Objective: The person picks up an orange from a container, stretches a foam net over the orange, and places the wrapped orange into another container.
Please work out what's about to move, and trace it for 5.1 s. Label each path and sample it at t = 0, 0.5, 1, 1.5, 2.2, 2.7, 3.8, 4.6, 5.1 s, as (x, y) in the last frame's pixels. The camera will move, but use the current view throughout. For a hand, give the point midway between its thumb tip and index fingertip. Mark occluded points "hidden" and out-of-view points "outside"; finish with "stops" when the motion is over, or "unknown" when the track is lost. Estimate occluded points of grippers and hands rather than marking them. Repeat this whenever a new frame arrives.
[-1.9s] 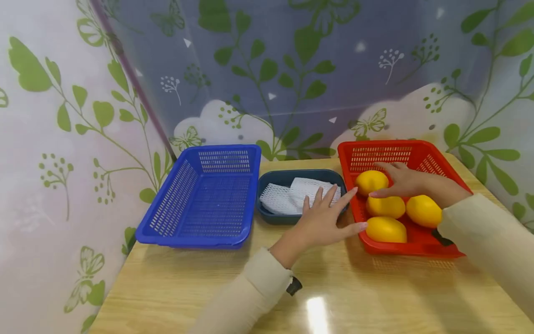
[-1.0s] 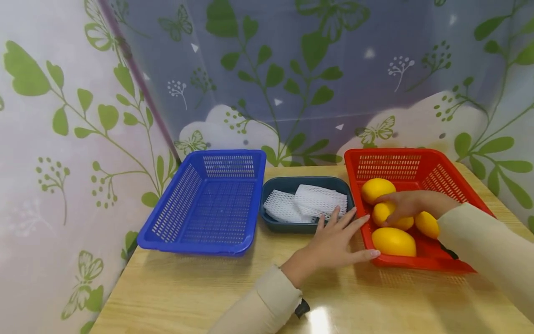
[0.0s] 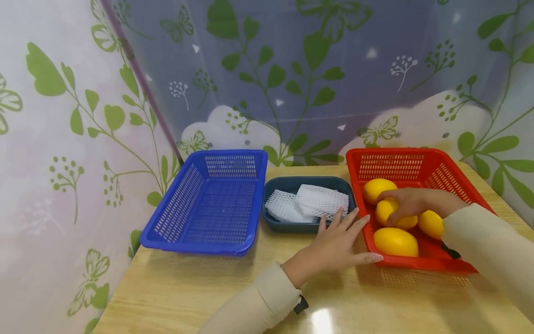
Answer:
yellow-orange fruit: (396, 214) (397, 193) (391, 187) (357, 190) (326, 214) (321, 215) (314, 228) (309, 250) (310, 257)
right hand: (375, 211) (379, 189) (376, 183) (348, 188) (323, 218) (319, 214) (312, 218) (307, 242) (307, 249)

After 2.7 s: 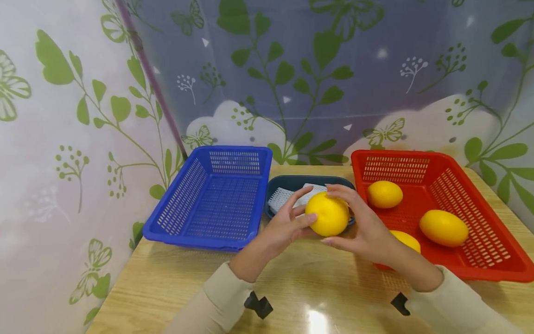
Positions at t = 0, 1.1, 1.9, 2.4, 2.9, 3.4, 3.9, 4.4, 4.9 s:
yellow-orange fruit: (327, 214) (320, 227) (313, 249) (313, 256) (313, 257) (311, 260) stops
white foam net sleeve: (315, 191) (315, 191) (315, 191) (315, 191) (315, 191) (315, 191) (315, 191) (325, 200) (323, 201)
left hand: (313, 198) (306, 212) (308, 236) (308, 244) (308, 245) (308, 249) (311, 253) stops
right hand: (324, 213) (316, 218) (310, 241) (310, 248) (310, 247) (318, 225) (324, 191) (324, 193) (326, 202)

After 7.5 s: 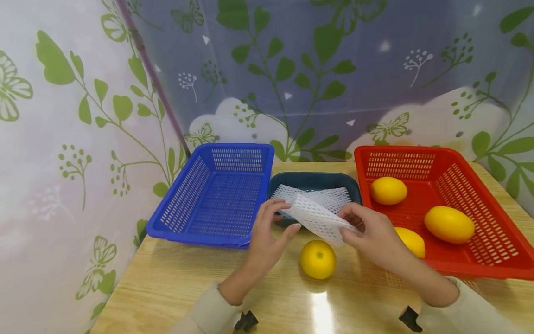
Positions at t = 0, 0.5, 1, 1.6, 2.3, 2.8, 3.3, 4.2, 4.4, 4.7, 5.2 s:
white foam net sleeve: (317, 219) (314, 222) (312, 246) (297, 252) (317, 240) (320, 251) (321, 255) (318, 261) stops
left hand: (293, 211) (290, 211) (294, 216) (300, 230) (295, 219) (302, 240) (303, 244) stops
right hand: (336, 222) (333, 215) (328, 195) (314, 219) (330, 225) (333, 236) (335, 242) (334, 247) (333, 245) (330, 242) (329, 240)

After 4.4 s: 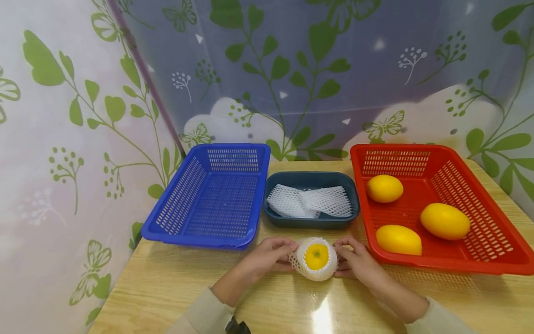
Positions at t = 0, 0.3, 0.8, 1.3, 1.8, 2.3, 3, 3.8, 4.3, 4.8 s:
yellow-orange fruit: (316, 259) (315, 259) (315, 256) (315, 238) (320, 226) (314, 225) (310, 229) (309, 231) stops
white foam net sleeve: (316, 261) (316, 260) (315, 257) (315, 238) (320, 226) (314, 227) (310, 229) (309, 233) stops
left hand: (296, 244) (297, 248) (298, 244) (298, 224) (301, 215) (295, 212) (294, 216) (294, 218) (292, 216) (293, 221)
right hand: (331, 244) (327, 242) (327, 240) (328, 221) (331, 213) (326, 215) (327, 216) (325, 219) (324, 221) (324, 216)

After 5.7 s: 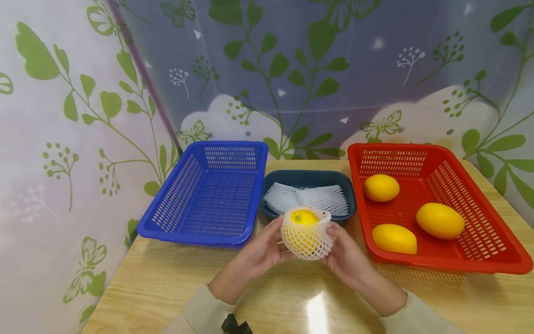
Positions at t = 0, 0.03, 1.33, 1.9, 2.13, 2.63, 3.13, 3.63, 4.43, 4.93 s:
yellow-orange fruit: (305, 233) (305, 233) (310, 237) (306, 234) (304, 234) (297, 237) (302, 242) (304, 242) (307, 244) (308, 245)
left hand: (288, 213) (288, 214) (287, 215) (294, 219) (295, 221) (289, 223) (293, 229) (292, 228) (296, 229) (297, 230)
right hand: (320, 221) (320, 221) (320, 221) (318, 223) (317, 222) (313, 227) (309, 229) (314, 229) stops

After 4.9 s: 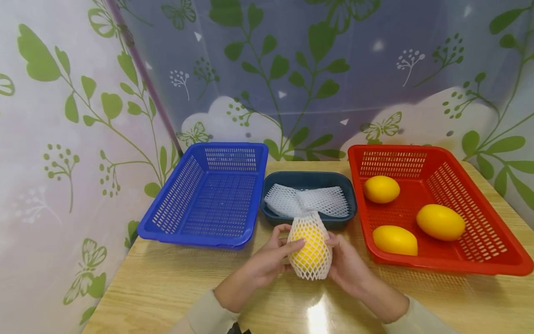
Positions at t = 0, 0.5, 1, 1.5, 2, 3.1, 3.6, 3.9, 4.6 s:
yellow-orange fruit: (309, 246) (308, 243) (305, 243) (304, 242) (299, 236) (199, 176) (193, 186) (193, 194) (197, 205)
white foam net sleeve: (310, 246) (308, 243) (305, 243) (304, 242) (300, 236) (200, 175) (194, 186) (195, 194) (198, 206)
left hand: (298, 231) (295, 231) (296, 229) (297, 227) (291, 220) (197, 168) (196, 179) (199, 186) (201, 197)
right hand: (317, 232) (316, 228) (312, 230) (312, 228) (315, 218) (253, 202) (239, 208) stops

